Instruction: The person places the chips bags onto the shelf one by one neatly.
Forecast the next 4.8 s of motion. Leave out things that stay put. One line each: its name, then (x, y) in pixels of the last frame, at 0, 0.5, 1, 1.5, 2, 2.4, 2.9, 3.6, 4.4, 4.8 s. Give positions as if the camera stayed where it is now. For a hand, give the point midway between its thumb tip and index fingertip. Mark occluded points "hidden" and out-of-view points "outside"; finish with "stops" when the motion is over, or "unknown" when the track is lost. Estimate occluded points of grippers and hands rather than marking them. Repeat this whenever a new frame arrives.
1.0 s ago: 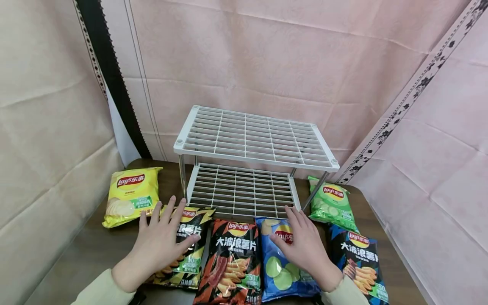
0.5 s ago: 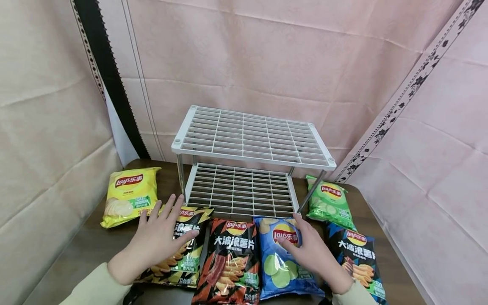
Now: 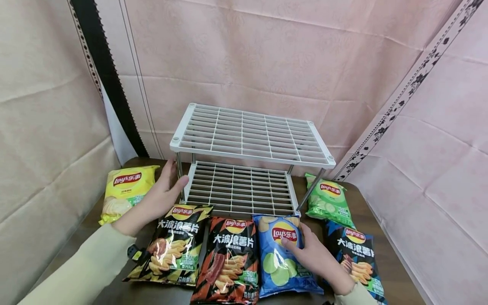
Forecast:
blue lime Lay's chips bag: (284, 256) (284, 256) (284, 255) (283, 253) (282, 252) (284, 251) (284, 253) (285, 253) (276, 226) (263, 197)
right hand: (290, 230) (290, 233) (291, 234) (291, 232) (290, 228) (292, 230) (292, 234) (292, 232) (285, 207) (275, 182)

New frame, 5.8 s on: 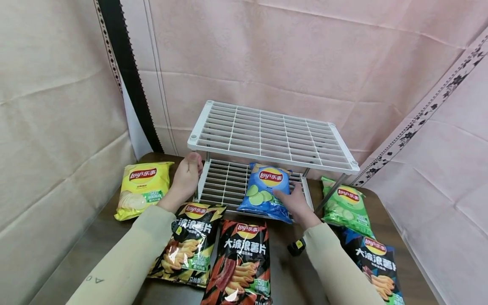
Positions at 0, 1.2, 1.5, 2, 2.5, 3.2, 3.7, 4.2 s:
blue lime Lay's chips bag: (267, 191) (232, 179) (224, 179) stops
right hand: (282, 186) (245, 177) (236, 176) (248, 180) (257, 190) (264, 225) (257, 244) (248, 248)

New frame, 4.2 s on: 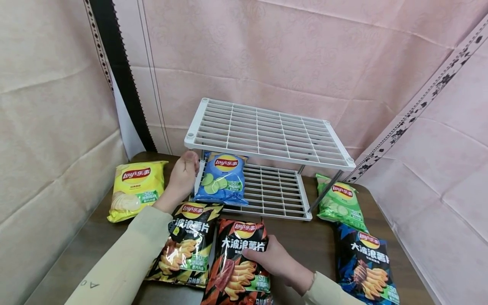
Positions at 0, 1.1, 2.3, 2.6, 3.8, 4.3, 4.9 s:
red and black Lay's chips bag: (239, 262) (239, 262) (255, 254) (262, 237) (275, 187) (274, 186) (270, 181)
right hand: (247, 246) (249, 242) (261, 229) (270, 214) (291, 170) (289, 171) (284, 167)

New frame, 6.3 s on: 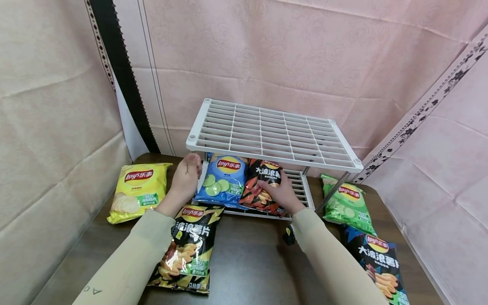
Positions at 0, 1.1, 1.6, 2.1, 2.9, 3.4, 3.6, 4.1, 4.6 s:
blue and black Lay's chips bag: (378, 264) (378, 264) (378, 264) (378, 264) (373, 269) (372, 268) stops
right hand: (270, 175) (276, 185) (293, 205) (350, 217) (384, 258) (380, 264) (380, 266) (384, 268) (381, 270)

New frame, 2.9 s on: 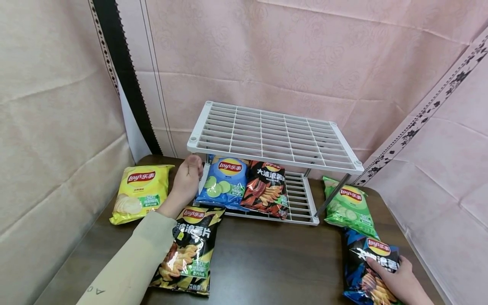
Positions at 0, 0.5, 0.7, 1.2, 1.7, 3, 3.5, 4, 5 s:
blue and black Lay's chips bag: (372, 270) (371, 270) (371, 270) (372, 270) (369, 271) (321, 257) (308, 237) (294, 217) (293, 182)
right hand: (386, 261) (382, 267) (382, 269) (386, 272) (383, 273) (334, 239) (319, 219) (308, 201) (309, 167)

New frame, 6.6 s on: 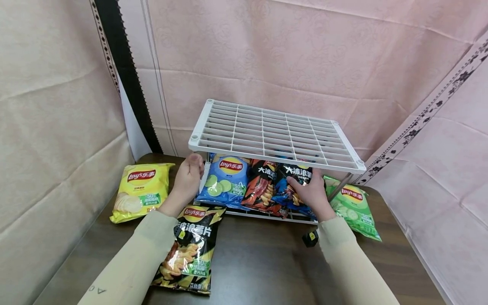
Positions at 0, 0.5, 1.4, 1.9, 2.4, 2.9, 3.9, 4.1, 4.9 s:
right hand: (301, 168) (297, 176) (298, 184) (311, 204) (331, 213) (356, 207) (368, 207) (366, 208) (363, 210)

